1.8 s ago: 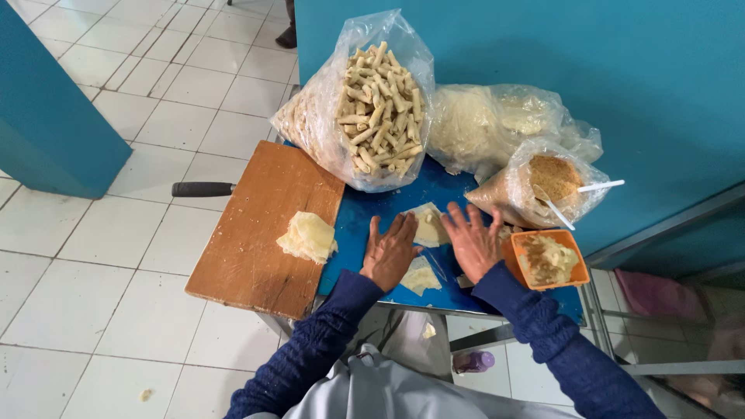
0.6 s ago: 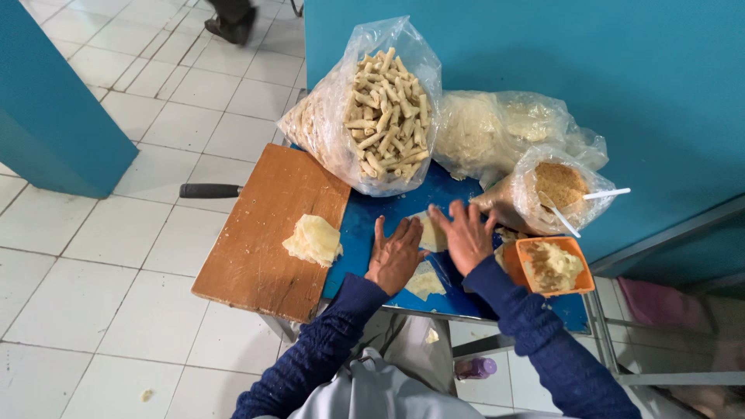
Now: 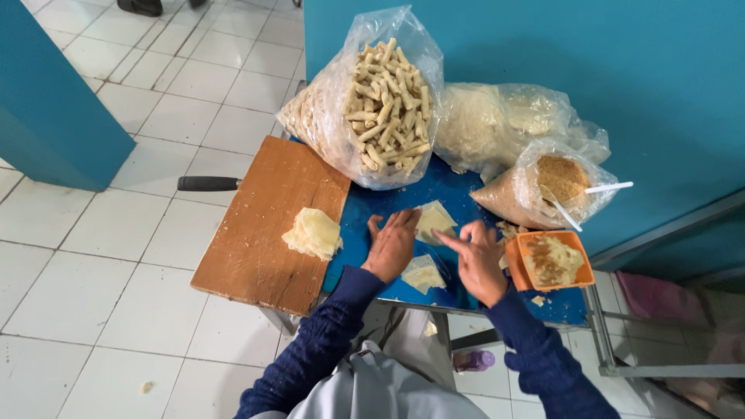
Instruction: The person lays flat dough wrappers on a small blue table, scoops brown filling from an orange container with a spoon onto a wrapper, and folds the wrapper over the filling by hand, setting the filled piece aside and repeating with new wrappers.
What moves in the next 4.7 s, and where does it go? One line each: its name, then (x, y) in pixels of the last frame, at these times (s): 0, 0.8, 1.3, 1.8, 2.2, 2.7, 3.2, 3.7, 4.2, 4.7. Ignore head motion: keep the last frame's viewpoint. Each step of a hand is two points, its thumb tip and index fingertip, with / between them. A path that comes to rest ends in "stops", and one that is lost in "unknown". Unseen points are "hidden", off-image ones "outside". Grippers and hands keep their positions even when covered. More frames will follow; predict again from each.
white plastic spoon: (562, 209) (562, 209) (562, 209) (562, 209) (562, 205) (561, 207) (492, 236) (438, 278) (442, 279) (553, 195)
left hand: (414, 228)/(422, 205) (419, 296)/(419, 273) (417, 294)/(418, 271) (415, 294)/(418, 270) (412, 294)/(417, 271) (412, 297)/(418, 274) (403, 288)/(412, 275) (398, 272)/(393, 263) (405, 270)/(403, 267) (413, 290)/(413, 267)
right hand: (468, 257)/(431, 230) (483, 271)/(457, 245) (529, 294)/(531, 279) (550, 266)/(568, 259) (573, 219)/(576, 212) (579, 219)/(579, 214) (519, 256)/(512, 248) (457, 287)/(455, 280) (471, 299)/(465, 288) (558, 203)/(564, 190)

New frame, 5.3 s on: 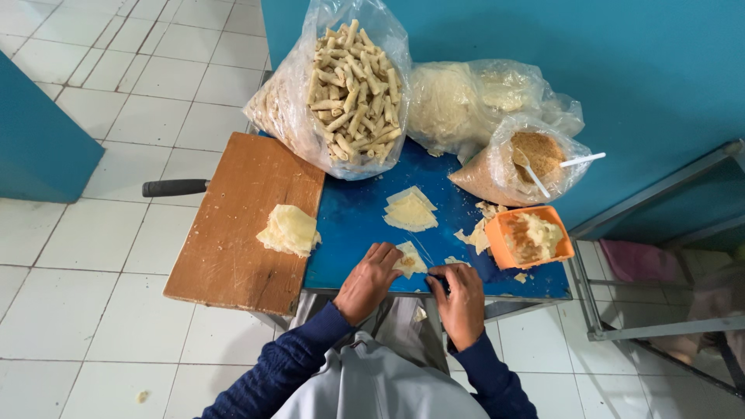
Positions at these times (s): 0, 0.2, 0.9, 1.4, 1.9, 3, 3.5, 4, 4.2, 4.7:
thin dough wrapper: (410, 260) (409, 260) (408, 257) (406, 261) (405, 256) (401, 258) (403, 256) (408, 251) (411, 248) (421, 223)
left hand: (401, 274)/(401, 255) (401, 275)/(402, 256) (398, 256)/(401, 253) (402, 272)/(402, 258) (397, 267)/(396, 254) (399, 267)/(403, 255) (401, 263)/(403, 249) (403, 253)/(405, 245) (400, 244)/(403, 242) (380, 227)/(379, 211)
right hand: (430, 277)/(434, 271) (430, 274)/(429, 262) (417, 257)/(414, 250) (412, 267)/(413, 260) (409, 265)/(412, 260) (411, 260)/(414, 256) (413, 260)/(415, 253) (421, 254)/(421, 247) (427, 257)/(421, 246) (431, 227)/(429, 215)

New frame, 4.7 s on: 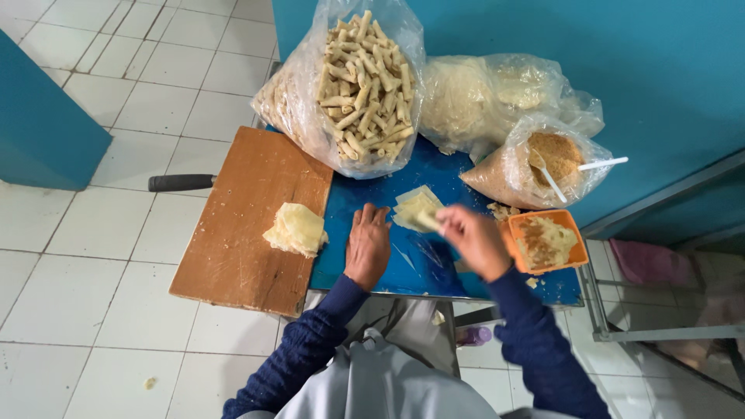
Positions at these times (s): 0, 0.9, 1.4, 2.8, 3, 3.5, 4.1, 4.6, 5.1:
white plastic spoon: (549, 179) (542, 174) (545, 189) (429, 261) (434, 262) (573, 164) (550, 179) stops
thin dough wrapper: (414, 208) (425, 209) (439, 220) (412, 247) (412, 247) (413, 247) (412, 244) stops
left hand: (387, 225)/(386, 208) (401, 207)/(408, 190) (437, 201)/(431, 198) (397, 258)/(394, 242) (402, 258)/(395, 244) (401, 270)/(403, 256) (400, 265)/(402, 255) (399, 259)/(403, 256) (397, 256)/(399, 256)
right hand: (439, 226)/(437, 213) (549, 193)/(557, 180) (557, 200)/(557, 191) (459, 270)/(447, 259) (470, 272)/(458, 261) (596, 180)/(593, 170) (423, 277)/(429, 256) (418, 254)/(416, 249) (414, 257)/(414, 251)

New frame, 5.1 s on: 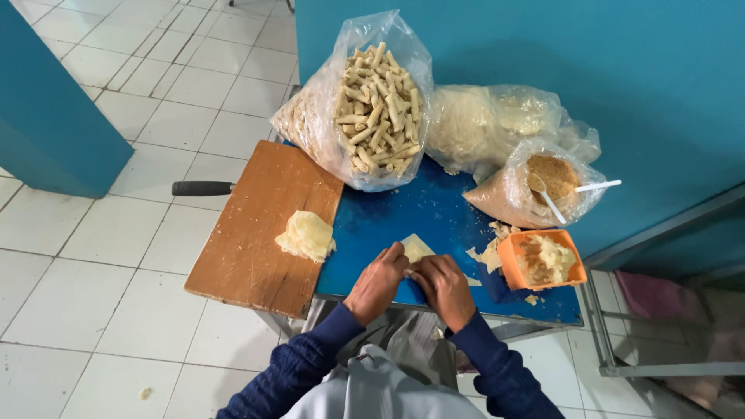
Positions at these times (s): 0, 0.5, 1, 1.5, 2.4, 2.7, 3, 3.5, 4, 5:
white plastic spoon: (548, 200) (548, 200) (548, 200) (548, 200) (548, 200) (548, 201) (548, 202) (558, 191) (561, 202) (470, 243)
thin dough wrapper: (413, 256) (413, 257) (412, 260) (414, 260) (435, 209) hidden hidden hidden hidden hidden
left hand: (400, 271)/(402, 271) (399, 263)/(403, 263) (405, 271)/(411, 257) (403, 269)/(404, 253) (412, 297)/(411, 270) (412, 294)/(411, 269) (410, 294)/(412, 269) (406, 292)/(410, 266) (405, 292)/(409, 267) (392, 270)/(382, 257)
right hand: (417, 273)/(417, 267) (415, 268)/(416, 262) (416, 261)/(418, 259) (424, 266)/(421, 256) (431, 203)/(435, 174) (524, 151)/(527, 121) (564, 211)/(575, 202) (571, 209)/(571, 197) (574, 220)/(574, 213) (497, 262)/(490, 251)

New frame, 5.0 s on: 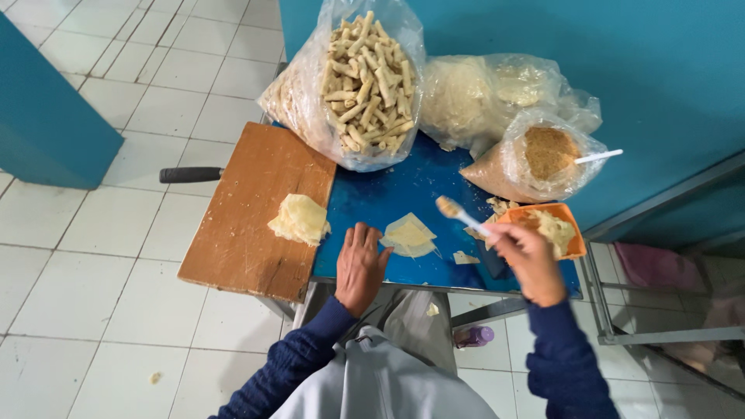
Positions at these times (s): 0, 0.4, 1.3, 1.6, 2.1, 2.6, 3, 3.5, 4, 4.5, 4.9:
white plastic spoon: (468, 220) (432, 243) (557, 176) (545, 161) stops
thin dough wrapper: (409, 234) (409, 234) (414, 235) (413, 234) (414, 234) (412, 235) (412, 234) (411, 233) (410, 229) (411, 229) (407, 217)
left hand: (390, 250)/(380, 238) (392, 246)/(381, 237) (402, 245)/(400, 231) (405, 254)/(404, 235) (403, 247)/(404, 235) (405, 261)/(406, 239) (408, 261)/(407, 239) (401, 231)/(404, 230) (403, 234)/(404, 233) (405, 229)/(404, 228) (400, 237)/(397, 217)
right hand: (495, 238)/(489, 227) (458, 254)/(451, 244) (578, 205)/(573, 193) (520, 198)/(517, 183) (438, 261)/(438, 252) (432, 249)/(433, 239) (423, 251)/(419, 241) (420, 236)/(418, 232) (415, 239)/(415, 234) (421, 248)/(415, 229) (426, 220)/(412, 197)

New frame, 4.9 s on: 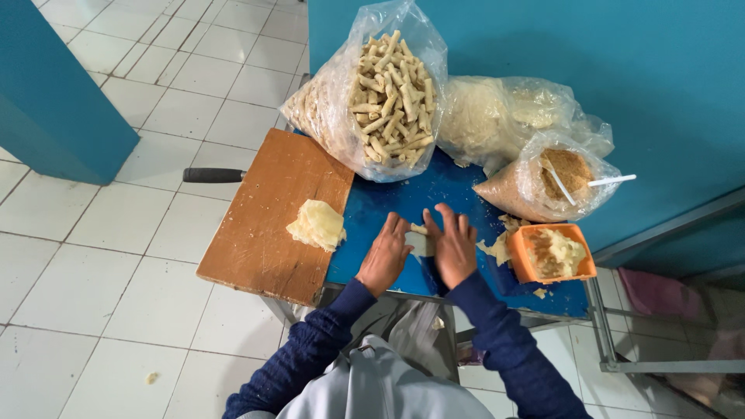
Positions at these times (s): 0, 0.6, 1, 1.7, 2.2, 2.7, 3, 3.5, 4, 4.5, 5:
white plastic spoon: (559, 183) (559, 183) (559, 183) (550, 180) (564, 200) (570, 201) (572, 201) (464, 239) (431, 263) (432, 268) (568, 191)
thin dough wrapper: (419, 229) (452, 96) hidden hidden hidden hidden hidden hidden hidden hidden hidden
thin dough wrapper: (419, 244) (419, 244) (419, 244) (426, 254) (417, 258) stops
left hand: (410, 249)/(408, 229) (411, 248)/(408, 229) (406, 237)/(400, 234) (409, 250)/(406, 247) (393, 261)/(401, 234) (445, 262)/(450, 243) (441, 259)/(447, 256) (391, 254)/(391, 253) (390, 261)/(386, 243) (389, 259)/(384, 254) (396, 258)/(397, 246)
right hand: (436, 233)/(423, 210) (487, 140)/(493, 109) (579, 178)/(581, 168) (559, 191)/(564, 191) (578, 211)/(578, 212) (592, 214)/(587, 207) (594, 216)/(590, 210) (486, 254)/(479, 246) (454, 270)/(448, 264) (461, 281)/(449, 268) (581, 204)/(581, 198)

